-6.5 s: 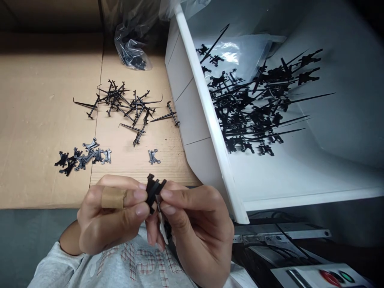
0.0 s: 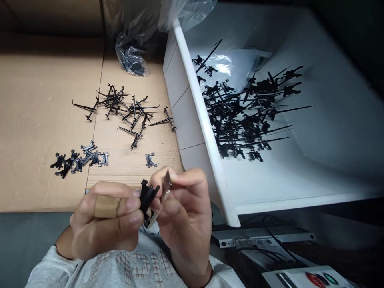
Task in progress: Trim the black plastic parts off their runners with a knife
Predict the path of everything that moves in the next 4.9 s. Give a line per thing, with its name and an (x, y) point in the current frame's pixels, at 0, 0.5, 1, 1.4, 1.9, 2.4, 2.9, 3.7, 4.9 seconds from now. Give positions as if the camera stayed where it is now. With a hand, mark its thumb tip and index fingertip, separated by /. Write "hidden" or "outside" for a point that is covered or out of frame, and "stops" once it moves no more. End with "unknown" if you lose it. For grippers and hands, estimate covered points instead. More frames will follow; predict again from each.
small metal craft knife: (160, 202) (160, 194) (165, 195) (168, 196) (180, 203) (171, 198) (170, 195) (174, 191) (170, 187)
black plastic bracket: hidden hidden hidden (154, 198) (152, 200) (152, 202) (158, 201) (143, 179) (97, 166)
black plastic bracket: (151, 161) (151, 161) (151, 161) (151, 161) (151, 161) (151, 161) (151, 161) (151, 161) (153, 169)
right hand: (164, 197)/(173, 185) (154, 204)/(172, 185) (156, 203)/(169, 193) (150, 203)/(175, 190) (147, 201)/(198, 198) (159, 190)/(186, 189) (152, 194)/(180, 188) (169, 182)/(183, 172) (160, 176)/(168, 168)

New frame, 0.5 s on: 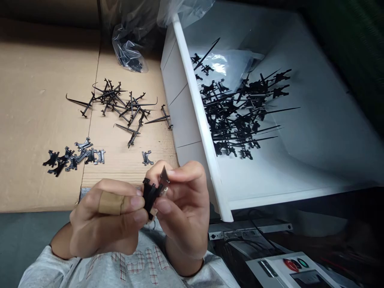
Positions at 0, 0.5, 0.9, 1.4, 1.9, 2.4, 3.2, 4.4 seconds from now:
small metal craft knife: (160, 192) (165, 192) (168, 193) (179, 200) (171, 195) (169, 193) (173, 188) (167, 184)
black plastic bracket: hidden hidden (155, 197) (154, 199) (154, 201) (161, 199) (141, 177) (93, 164)
black plastic bracket: (147, 158) (147, 158) (147, 158) (147, 158) (147, 158) (147, 158) (147, 158) (151, 167)
right hand: (154, 202)/(172, 182) (155, 201)/(169, 191) (149, 201)/(175, 188) (146, 199)/(200, 196) (157, 188)/(187, 187) (151, 191)/(180, 185) (167, 179)/(182, 169) (157, 173)/(165, 165)

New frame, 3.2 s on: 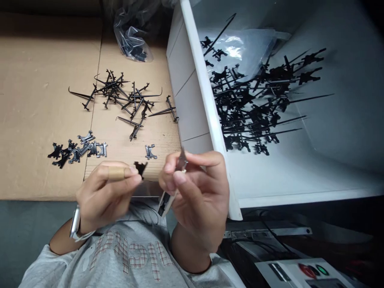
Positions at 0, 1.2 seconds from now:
black plastic bracket: (140, 169) (95, 156)
left hand: (138, 173)/(140, 176) (153, 164)/(151, 142)
right hand: (169, 171)/(184, 161) (159, 167)/(168, 159)

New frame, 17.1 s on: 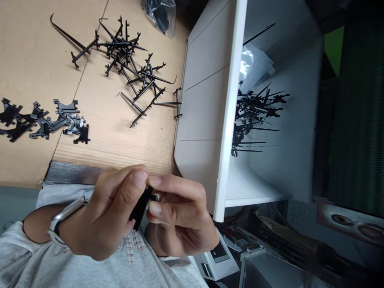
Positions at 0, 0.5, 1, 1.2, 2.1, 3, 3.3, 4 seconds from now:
small metal craft knife: (154, 198) (156, 200) (159, 189) (153, 180) (172, 171) (197, 199) (202, 199) (173, 191)
black plastic bracket: (141, 206) (140, 204) (142, 198) (137, 194) hidden hidden hidden hidden
black plastic runner with parts: (140, 111) (140, 111) (140, 111) (140, 111) (146, 118) (137, 192) (133, 201) (127, 206)
black plastic bracket: hidden hidden hidden hidden (160, 112) (154, 168) (155, 171) (153, 172)
left hand: (141, 171)/(130, 201) (142, 168)/(130, 205) (152, 162)/(137, 201) (145, 165)/(127, 200) (130, 126)/(131, 127) (139, 169)/(138, 173) (141, 168)/(140, 181) (135, 140)/(130, 176)
right hand: (144, 203)/(124, 204) (160, 206)/(152, 205) (145, 199)/(169, 182) (140, 186)/(159, 173) (160, 161)/(174, 155) (155, 171)/(161, 168) (165, 184)/(153, 176) (158, 174)/(147, 172)

